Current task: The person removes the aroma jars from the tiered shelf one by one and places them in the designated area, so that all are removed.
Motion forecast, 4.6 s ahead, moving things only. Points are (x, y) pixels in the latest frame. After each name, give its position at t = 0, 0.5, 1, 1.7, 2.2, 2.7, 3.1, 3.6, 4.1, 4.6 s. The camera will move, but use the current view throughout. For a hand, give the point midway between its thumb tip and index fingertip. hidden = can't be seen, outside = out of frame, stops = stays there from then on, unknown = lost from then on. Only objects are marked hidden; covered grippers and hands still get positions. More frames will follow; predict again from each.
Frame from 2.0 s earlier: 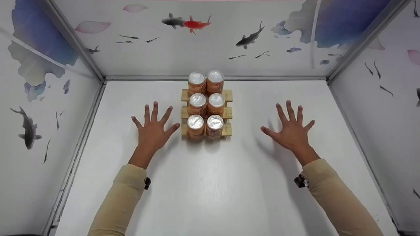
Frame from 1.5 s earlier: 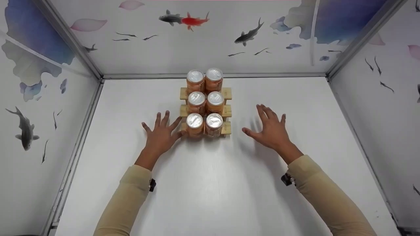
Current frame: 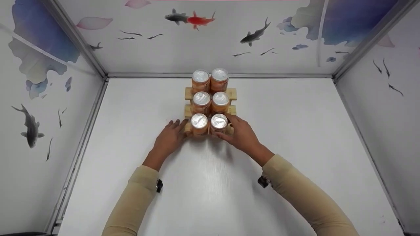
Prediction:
orange can with silver lid: (219, 125) (221, 125) (236, 123) (250, 117) (253, 117) stops
right hand: (222, 125) (223, 126) (238, 124) (252, 117) (254, 117) (256, 117) (255, 116) (257, 115) (258, 112) (247, 112)

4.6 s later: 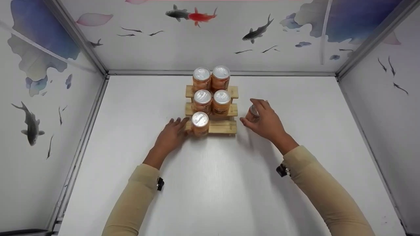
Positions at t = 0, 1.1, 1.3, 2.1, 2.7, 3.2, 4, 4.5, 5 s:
orange can with silver lid: (200, 123) (200, 123) (200, 123) (200, 123) (200, 123) (201, 123) (201, 123) (206, 123) (217, 124)
right hand: (248, 110) (229, 123) (226, 125) (212, 128) (207, 125) (204, 125) (203, 124) (208, 124) (218, 126)

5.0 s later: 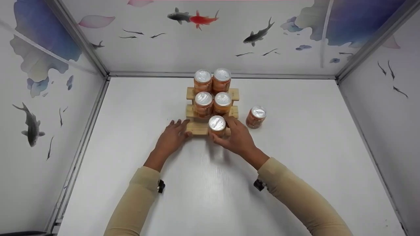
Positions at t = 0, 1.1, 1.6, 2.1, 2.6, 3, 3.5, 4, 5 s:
orange can with silver lid: (217, 127) (243, 128) (255, 128) (265, 128) (273, 123) (275, 118) stops
right hand: (219, 128) (245, 126) (256, 128) (266, 128) (274, 124) (277, 117) stops

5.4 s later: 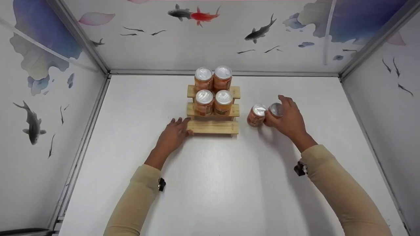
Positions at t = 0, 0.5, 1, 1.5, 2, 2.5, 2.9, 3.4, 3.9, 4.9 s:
orange can with silver lid: (223, 102) (223, 102) (223, 102) (224, 102) (223, 102) (224, 101) (230, 100) (242, 101) (253, 100) (273, 96)
right hand: (275, 105) (250, 102) (235, 102) (227, 102) (225, 101) (225, 101) (231, 100) (244, 99) (255, 97) (275, 95)

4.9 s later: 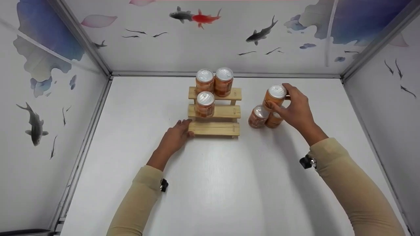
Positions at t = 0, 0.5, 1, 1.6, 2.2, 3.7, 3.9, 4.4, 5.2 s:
orange can with silver lid: (274, 98) (284, 97) (292, 97) (297, 99) (298, 105) (293, 115) stops
right hand: (276, 96) (286, 95) (293, 96) (299, 97) (299, 102) (293, 115) (293, 116) (298, 111) (285, 103)

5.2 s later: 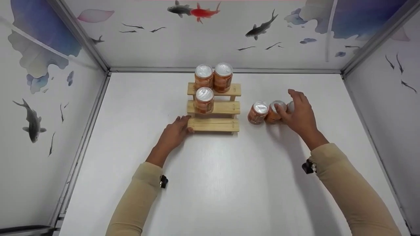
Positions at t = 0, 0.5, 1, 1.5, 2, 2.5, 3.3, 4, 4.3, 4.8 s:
right hand: (285, 99) (265, 98) (248, 98) (233, 101) (221, 101) (215, 100) (209, 99) stops

